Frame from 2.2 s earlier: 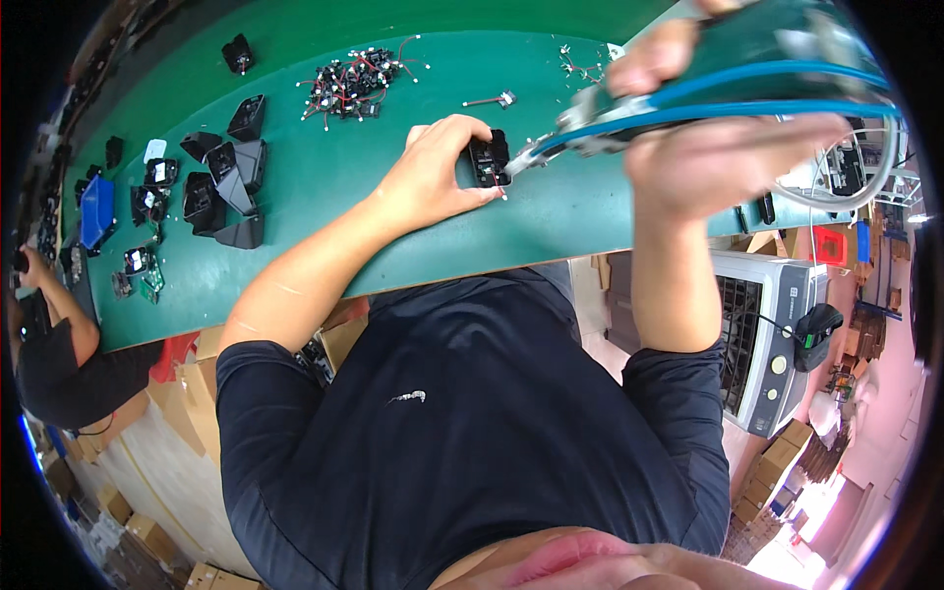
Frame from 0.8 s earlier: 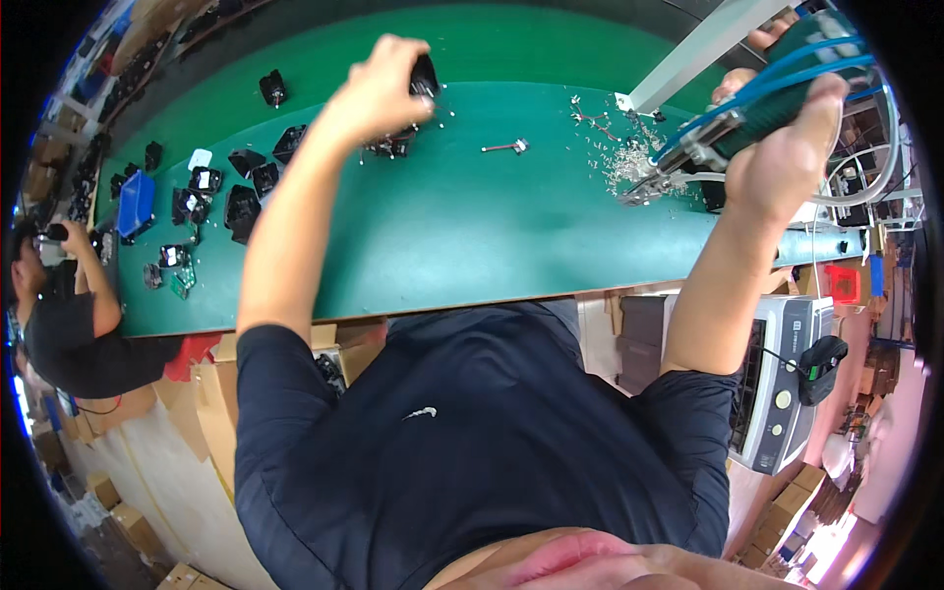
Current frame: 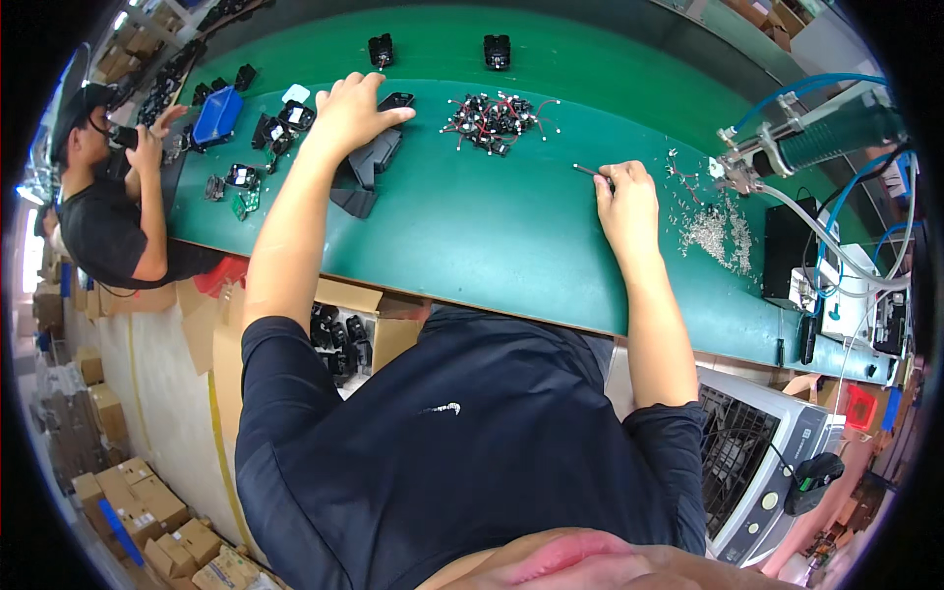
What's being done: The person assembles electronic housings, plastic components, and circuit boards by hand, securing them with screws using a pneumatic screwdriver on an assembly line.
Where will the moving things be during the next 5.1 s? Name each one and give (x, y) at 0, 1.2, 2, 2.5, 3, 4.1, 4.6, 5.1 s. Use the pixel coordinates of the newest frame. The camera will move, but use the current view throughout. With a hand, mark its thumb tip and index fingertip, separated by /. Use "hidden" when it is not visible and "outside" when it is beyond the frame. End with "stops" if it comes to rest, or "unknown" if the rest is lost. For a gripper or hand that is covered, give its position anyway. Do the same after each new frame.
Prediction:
green pneumatic screwdriver: (819, 140) (819, 140) (819, 140) (819, 140) (819, 140) (776, 206) (765, 201) (768, 200)
black plastic housing: (395, 106) (586, 227) (579, 228) (579, 229) (583, 226) (580, 219) stops
small wired circuit board: (608, 181) (595, 249) (583, 246) (576, 242) (579, 236) (575, 230) stops
left hand: (407, 113)/(382, 76) (576, 273)/(593, 190) (577, 264)/(592, 203) (572, 267)/(593, 209) (577, 264)/(595, 203) (575, 258)/(577, 220) stops
right hand: (598, 180)/(603, 168) (595, 262)/(605, 246) (584, 259)/(592, 245) (577, 255)/(584, 245) (601, 249)/(606, 228) (838, 266)/(747, 131) (816, 248)/(726, 137) (822, 271)/(735, 135)

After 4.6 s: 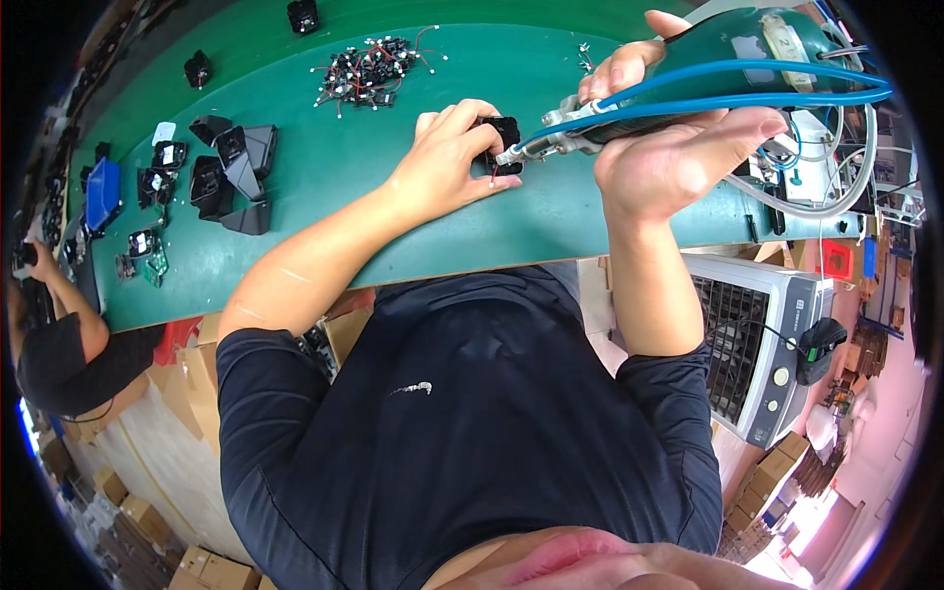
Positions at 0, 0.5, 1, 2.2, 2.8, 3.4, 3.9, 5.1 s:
green pneumatic screwdriver: (705, 81) (709, 79) (712, 75) (728, 84) (732, 83) (719, 85) (708, 82) (682, 55)
left hand: (508, 186)/(499, 149) (508, 186)/(493, 150) (507, 186)/(492, 150) (504, 182)/(496, 151) (502, 171)/(503, 159) (507, 196)/(516, 105) (513, 188)/(500, 139) (517, 192)/(512, 112)
right hand: (796, 134)/(659, 18) (812, 164)/(672, 13) (818, 139)/(674, 8) (829, 170)/(697, 10) (828, 162)/(696, 5) (814, 177)/(676, 8) (806, 161)/(669, 6) (767, 115)/(635, 3)

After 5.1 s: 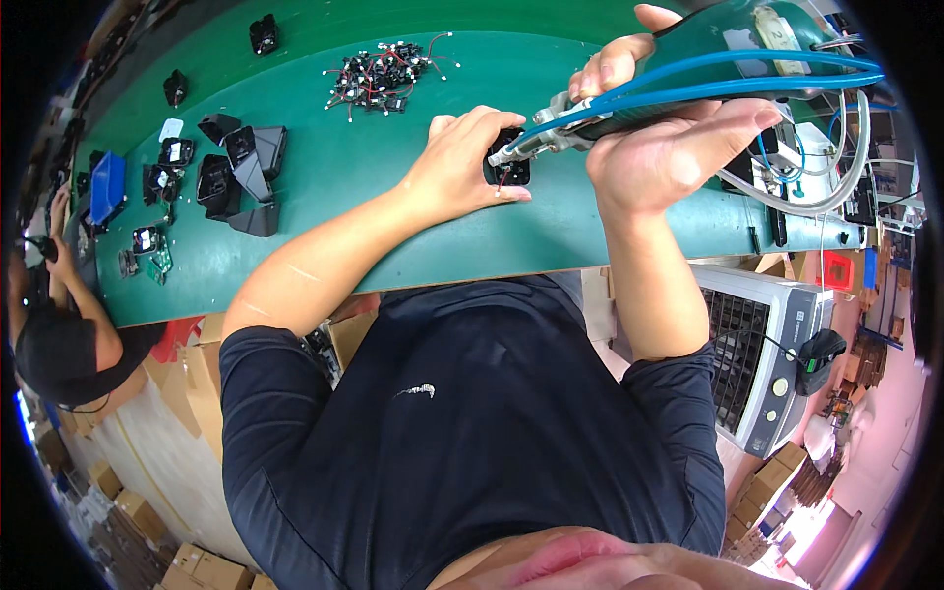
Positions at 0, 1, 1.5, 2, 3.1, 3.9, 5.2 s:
green pneumatic screwdriver: (693, 74) (812, 94) (840, 70) stops
black plastic housing: (507, 156) (414, 14) (290, 28) stops
black plastic housing: (243, 149) (243, 149) (245, 161) (247, 171) (515, 166) (495, 165) (495, 162)
small wired circuit board: hidden hidden hidden (399, 95) (520, 206) (540, 207) (538, 205)
left hand: (525, 202)/(522, 122) (428, 49)/outside (307, 40)/outside (284, 180)/(262, 112) (494, 177)/(527, 138) (471, 200)/(511, 136) (490, 196)/(503, 124)

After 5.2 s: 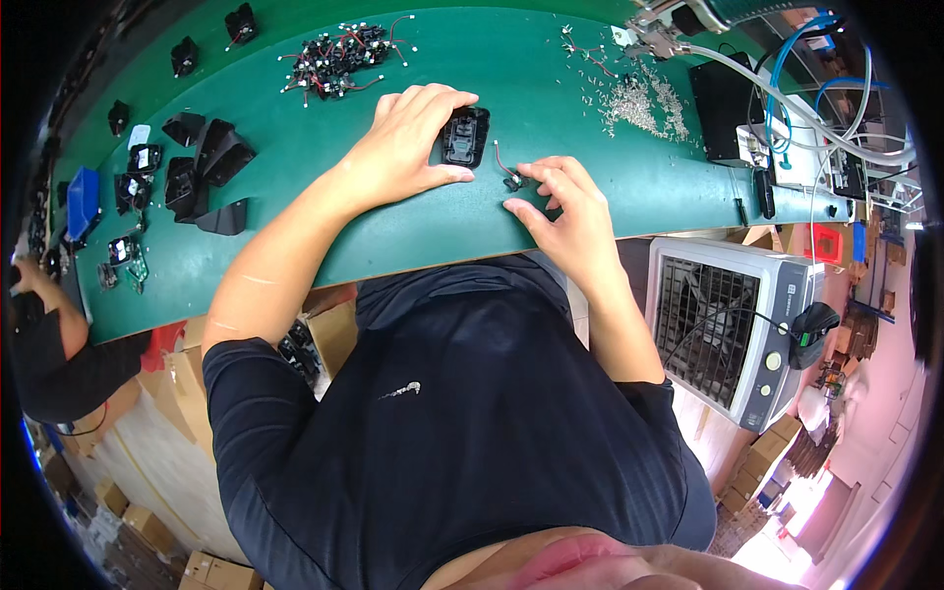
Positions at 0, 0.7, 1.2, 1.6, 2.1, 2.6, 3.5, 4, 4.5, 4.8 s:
green pneumatic screwdriver: (730, 9) (730, 9) (730, 9) (730, 9) (773, 19) (713, 49) (683, 49) (691, 49) (706, 51) (704, 48)
small wired circuit board: (513, 181) (482, 155) (475, 151) (472, 144) (466, 134) (468, 148) stops
left hand: (463, 174)/(474, 98) (476, 175)/(483, 103) (476, 177)/(483, 106) (472, 173)/(483, 104) (475, 159)/(474, 95) (477, 174)/(466, 135) (477, 171)/(466, 132) (482, 171)/(473, 127) (468, 157)/(466, 148) (464, 156)/(467, 145)
right hand: (515, 201)/(522, 174) (495, 168)/(497, 157) (488, 161)/(487, 152) (483, 152)/(482, 145) unknown

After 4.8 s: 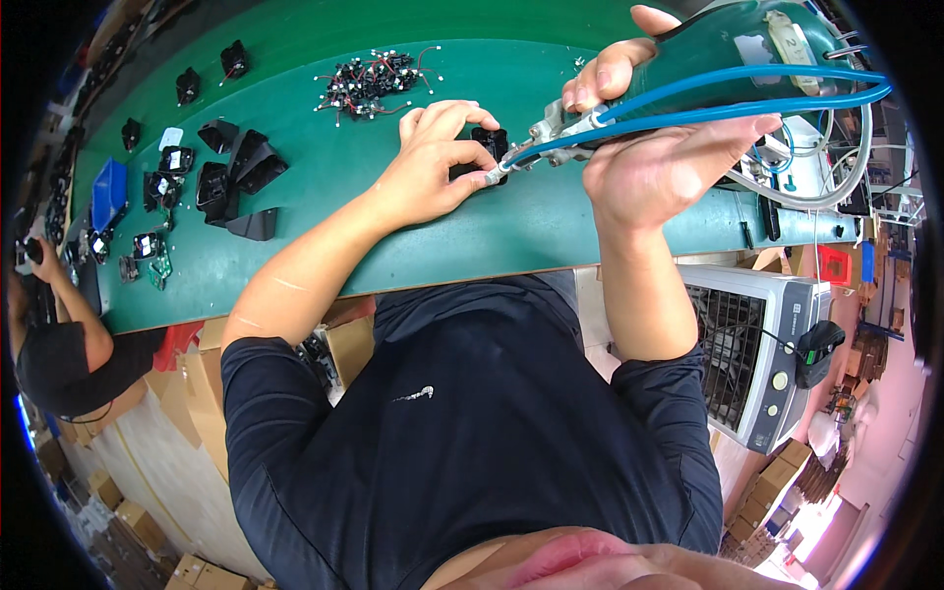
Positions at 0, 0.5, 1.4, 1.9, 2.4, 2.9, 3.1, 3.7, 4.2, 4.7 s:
green pneumatic screwdriver: (693, 78) (689, 80) (676, 67) (653, 64) (663, 63) (670, 35) (806, 68) (821, 46) stops
black plastic housing: (490, 152) (488, 156) (496, 151) (490, 158) (489, 159) (475, 165) (417, 70) (278, 47) stops
black plastic housing: (218, 134) (218, 134) (218, 134) (218, 134) (218, 134) (218, 134) (218, 134) (218, 134) (212, 130) (486, 203)
small wired circuit board: hidden hidden hidden hidden hidden hidden hidden hidden (418, 73) (497, 130)
small wired circuit board: hidden hidden hidden hidden hidden hidden hidden hidden (429, 67) (494, 118)
left hand: (483, 182)/(486, 171) (494, 201)/(497, 129) (495, 195)/(486, 150) (499, 197)/(495, 125) (501, 198)/(498, 128) (493, 194)/(497, 120) (444, 97)/(436, 33) (257, 85)/(212, 57) (239, 116)/(211, 102) (478, 228)/(517, 178)
right hand: (787, 146)/(649, 10) (778, 146)/(644, 17) (764, 128)/(625, 13) (748, 101)/(606, 4) (728, 112)/(604, 19) (794, 89)/outside unknown

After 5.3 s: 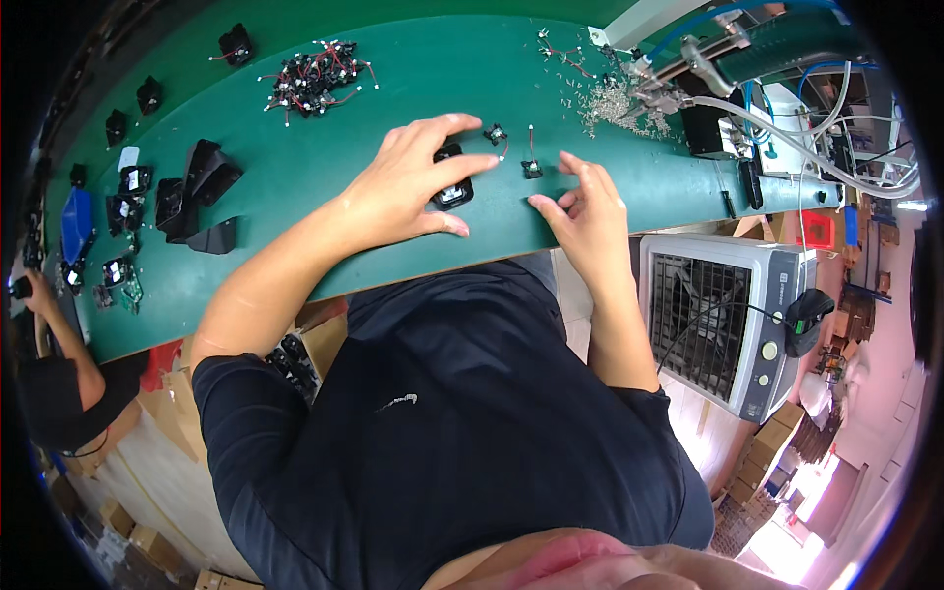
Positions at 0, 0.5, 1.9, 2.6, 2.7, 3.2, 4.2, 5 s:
green pneumatic screwdriver: (767, 52) (767, 52) (767, 52) (767, 52) (748, 23) (682, 39) (639, 54) (626, 25)
black plastic housing: (450, 177) (449, 158) (456, 165) (448, 144) (454, 143) (448, 148) (450, 145) (452, 154)
small wired circuit board: (531, 168) (532, 173) (458, 175) (448, 158) (453, 159) (447, 165) hidden (459, 166)
left hand: (454, 236)/(496, 167) (454, 198)/(452, 118) (464, 200)/(466, 134) (464, 184)/(454, 125) (462, 184)/(452, 141) (462, 187)/(445, 156) (465, 185)/(448, 151) (470, 193)/(465, 108)
right hand: (535, 199)/(560, 159) (545, 180)/(535, 168) (471, 190)/(471, 180) (698, 62)/(731, 45) unknown

